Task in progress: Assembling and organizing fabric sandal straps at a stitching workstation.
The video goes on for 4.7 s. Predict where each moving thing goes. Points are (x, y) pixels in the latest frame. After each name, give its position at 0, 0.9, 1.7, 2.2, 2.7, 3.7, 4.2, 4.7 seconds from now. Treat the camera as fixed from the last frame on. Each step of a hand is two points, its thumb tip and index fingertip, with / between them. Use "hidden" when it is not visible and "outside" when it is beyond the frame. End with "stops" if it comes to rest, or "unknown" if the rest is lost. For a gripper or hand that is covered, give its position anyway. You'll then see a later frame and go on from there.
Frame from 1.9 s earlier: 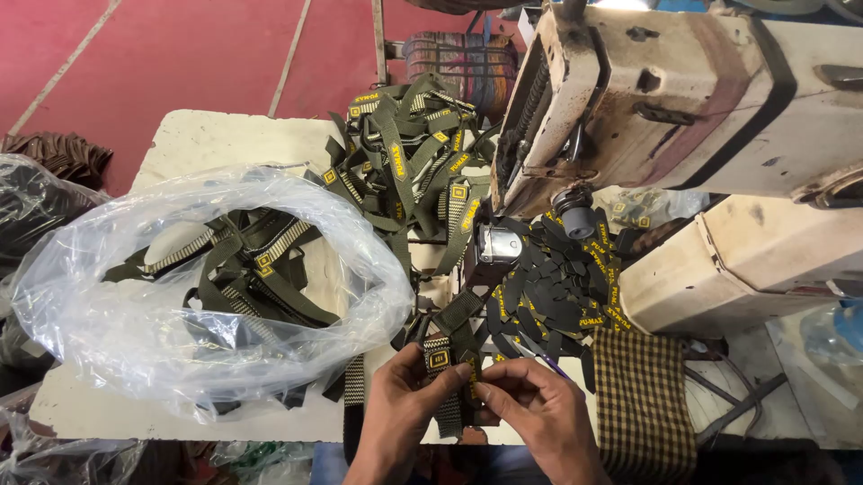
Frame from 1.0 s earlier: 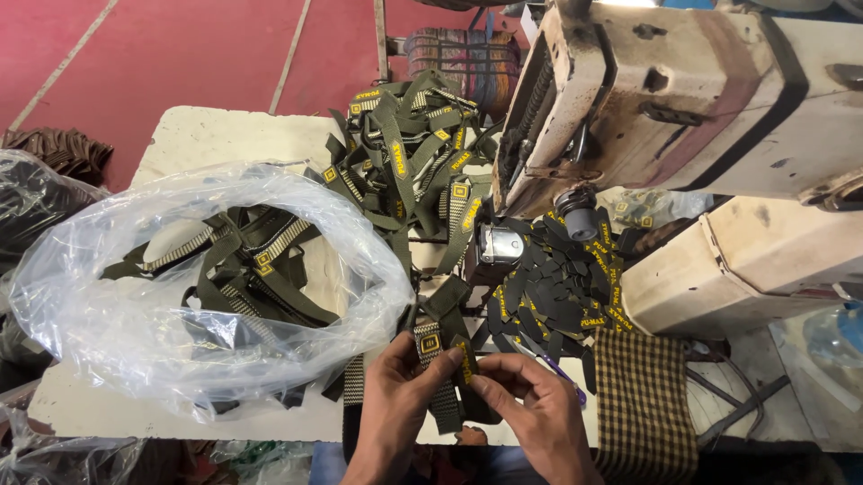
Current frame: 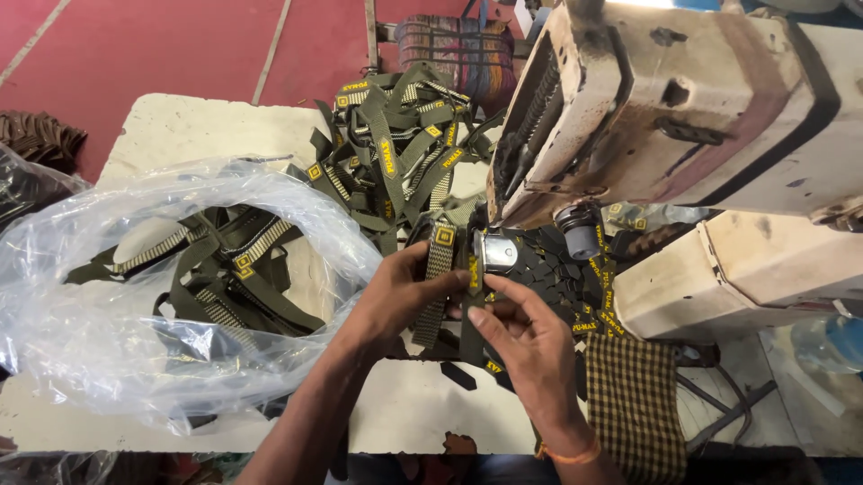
purple thread snips: (542, 388) (542, 388) (542, 388) (542, 388) (537, 365) (445, 337) (524, 337) hidden
olive sandal strap assembly: (449, 253) (446, 254) (464, 262) (471, 289) (460, 301) (438, 303) (438, 303) (474, 323)
olive sandal strap assembly: (462, 203) (462, 203) (462, 203) (462, 203) (462, 203) (387, 202) (387, 119) (382, 148)
black label with yellow lettering: (475, 273) (457, 230) hidden hidden (461, 269) stops
left hand: (462, 280)/(464, 271) (458, 249)/(457, 247) (451, 231)/(468, 221) (462, 261)/(469, 243) (407, 299)/(420, 292) (381, 251)/(382, 214) (406, 181)/(365, 124) (460, 282)/(468, 256)
right hand: (475, 323)/(486, 280) (513, 308)/(510, 276) (525, 264)/(530, 248) (561, 338)/(561, 323) (555, 380)/(554, 364) (461, 323)/(471, 285) (530, 352)/(543, 321) (527, 350)/(522, 303)

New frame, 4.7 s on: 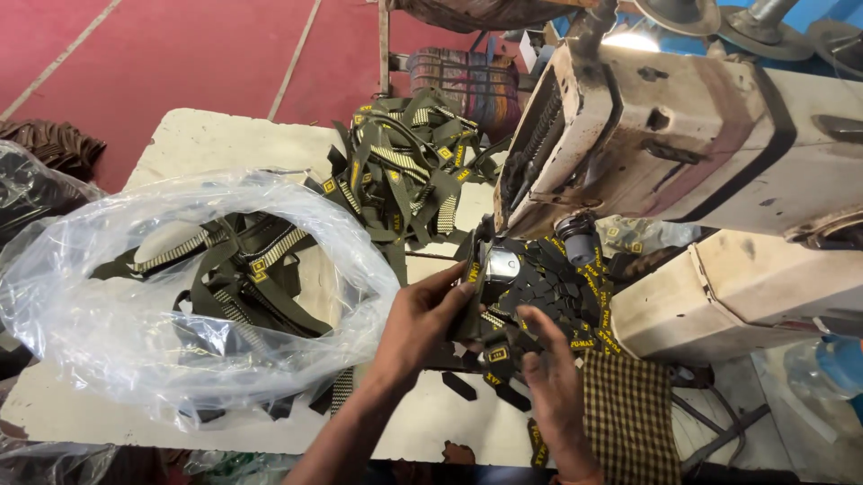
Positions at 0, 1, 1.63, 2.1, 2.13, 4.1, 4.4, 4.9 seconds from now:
olive sandal strap assembly: (483, 323) (517, 288) (524, 269) (506, 255) (495, 252) (428, 226) (441, 217) (441, 217)
black label with yellow lettering: (473, 273) hidden (465, 244) hidden hidden (439, 236) (450, 216) (450, 216)
left hand: (468, 289)/(475, 267) (469, 253)/(486, 235) (456, 246)/(460, 232) (468, 269)/(478, 252) (468, 270)/(477, 252) (434, 244)/(425, 232) (339, 270)/(338, 256) (272, 271)/(269, 274)
right hand: (530, 357)/(525, 313) (553, 340)/(552, 310) (558, 306)/(571, 276) (584, 278)/(605, 257) (580, 286)/(599, 264) (794, 330)/(801, 317) (527, 355)/(535, 333) (542, 362)/(549, 357)

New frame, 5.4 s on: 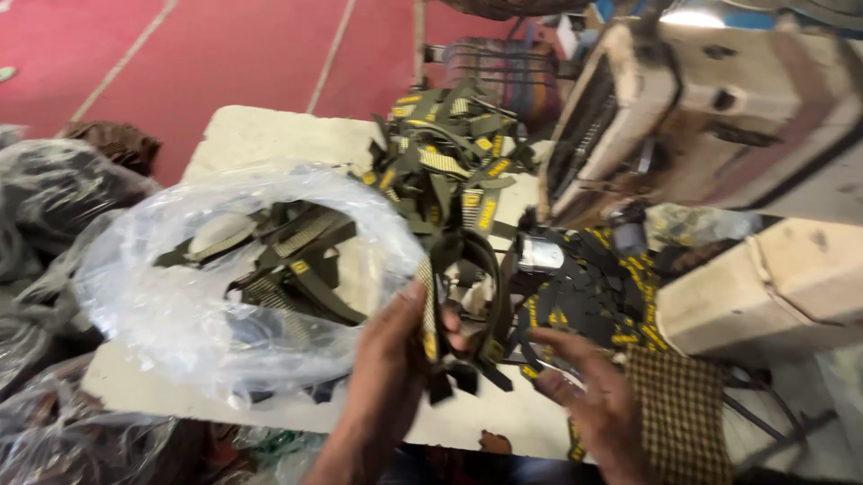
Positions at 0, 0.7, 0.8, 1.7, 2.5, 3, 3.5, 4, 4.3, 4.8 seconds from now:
olive sandal strap assembly: (458, 307) (541, 353) (523, 338) (460, 339) (488, 348) (501, 359) (500, 359) (502, 358) (483, 355) (489, 352)
black label with yellow lettering: hidden hidden hidden (565, 330) (532, 352) (525, 366) (518, 379) (521, 381) (501, 367) (522, 361)
left hand: (411, 287)/(449, 312) (534, 391)/(524, 357) (516, 379)/(504, 333) (459, 355)/(468, 341) (503, 374)/(497, 379) (525, 390)/(510, 402) (507, 385)/(506, 375) (509, 386)/(507, 382) (493, 373)/(489, 367) (493, 372)/(497, 359)
right hand: (540, 380)/(535, 339) (555, 414)/(557, 347) (545, 413)/(549, 354) (567, 345)/(572, 322) (543, 380)/(552, 354) (536, 398)/(543, 360) (553, 392)/(563, 352) (539, 387)/(541, 379) (601, 345)/(626, 315) (535, 389)/(535, 371)

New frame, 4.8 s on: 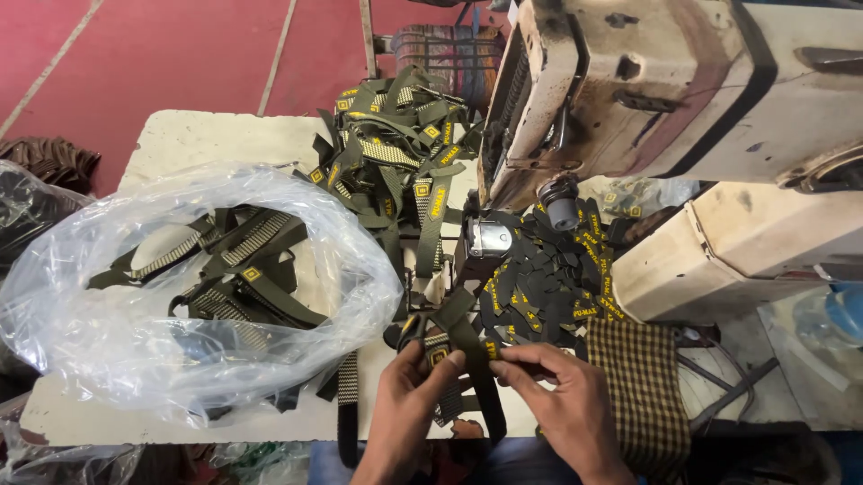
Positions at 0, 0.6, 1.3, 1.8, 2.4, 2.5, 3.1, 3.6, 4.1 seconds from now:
olive sandal strap assembly: (448, 345) (441, 347) (438, 347) (433, 257) (441, 243) stops
black label with yellow lettering: (485, 350) (472, 375) (467, 373) (462, 275) (465, 263) (465, 264) (456, 242) (449, 223) (441, 227)
left hand: (456, 364)/(461, 350) (457, 367)/(455, 356) (456, 366)/(451, 360) (449, 266)/(443, 265) (454, 249)/(450, 250) (453, 264)/(453, 257) (450, 246)/(453, 243) (449, 241)/(446, 241) (431, 258)/(416, 257)
right hand: (499, 376)/(499, 359) (483, 392)/(482, 374) (479, 395)/(476, 377) (475, 295)/(476, 285) (475, 281)/(475, 269) (470, 296)/(475, 272) (467, 325)/(474, 288) (510, 298)/(508, 271) (523, 281)/(519, 265)

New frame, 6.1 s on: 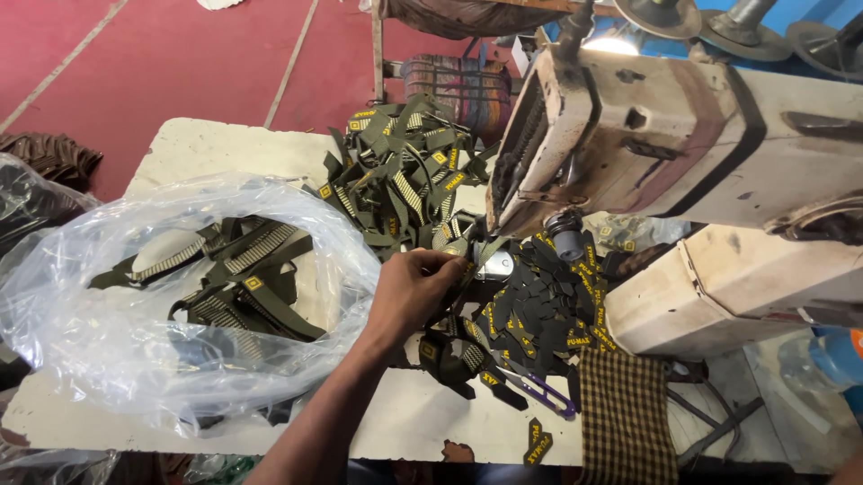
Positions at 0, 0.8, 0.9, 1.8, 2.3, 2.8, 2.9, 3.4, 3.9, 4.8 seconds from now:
purple thread snips: (538, 388) (565, 370) (562, 372) (480, 309) (534, 377) (539, 369) (538, 366) hidden hidden (537, 364)
olive sandal strap assembly: hidden (426, 269) (433, 263) (407, 148) hidden hidden hidden hidden hidden hidden
olive sandal strap assembly: (452, 330) (457, 326) (457, 326) (457, 326) (457, 326) (457, 326) (457, 326) (476, 326) (498, 331) (521, 260)
heap of olive sandal straps: (403, 167) (403, 167) (403, 167) (403, 167) (403, 167) (389, 123) (390, 126) hidden hidden hidden
left hand: (465, 272)/(465, 272) (456, 275)/(438, 261) (457, 272)/(443, 287) (404, 203)/(392, 177) (424, 240)/(407, 249) (415, 178)/(416, 172) (438, 205)/(433, 224) (471, 294)/(473, 274) (472, 286)/(472, 262) (466, 266)/(462, 239)
right hand: (833, 360)/(824, 357) (582, 371)/(573, 358) (576, 370)/(566, 356) (467, 319)/(477, 284) (523, 390)/(537, 371) (523, 380)/(541, 358) (525, 386)/(549, 356) (517, 342)/(502, 305) (516, 369)/(511, 313) (555, 286)/(576, 258)

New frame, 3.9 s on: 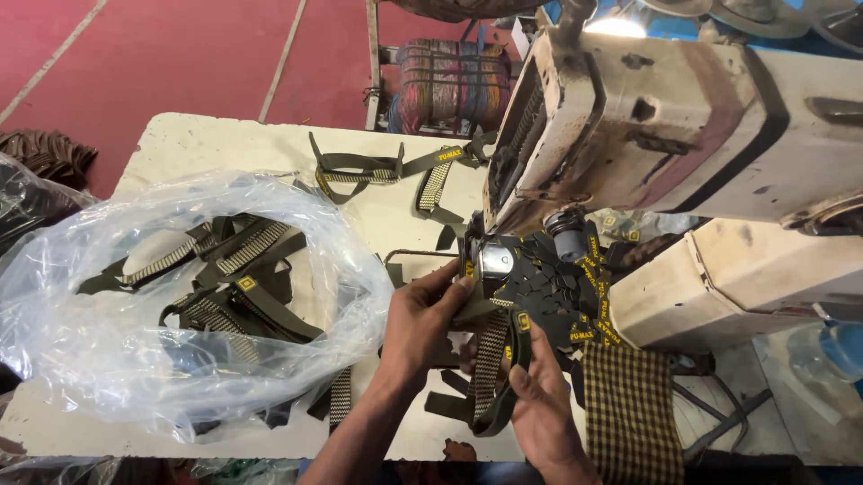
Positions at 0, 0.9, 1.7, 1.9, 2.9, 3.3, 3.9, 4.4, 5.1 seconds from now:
olive sandal strap assembly: (494, 330) (517, 256) (442, 242) (452, 268) (458, 268) (467, 266) (464, 237) (437, 275) (437, 275)
olive sandal strap assembly: hidden hidden hidden hidden (256, 248) (256, 248) (256, 248) (256, 248) (340, 232)
black label with yellow lettering: (469, 269) hidden hidden hidden (469, 272) (468, 249) (466, 224) (444, 274) (444, 274)
left hand: (466, 284)/(466, 259) (460, 264)/(456, 235) (459, 274)/(466, 252) (458, 272)/(466, 253) (466, 281)/(459, 254) (479, 281)/(474, 273) (453, 234)/(453, 232) (319, 283)/(320, 267) (338, 254)/(322, 238)
right hand: (512, 372)/(508, 311) (554, 282)/(575, 252) (567, 300)/(595, 268) (539, 360)/(557, 328) (793, 317)/(829, 290) unknown

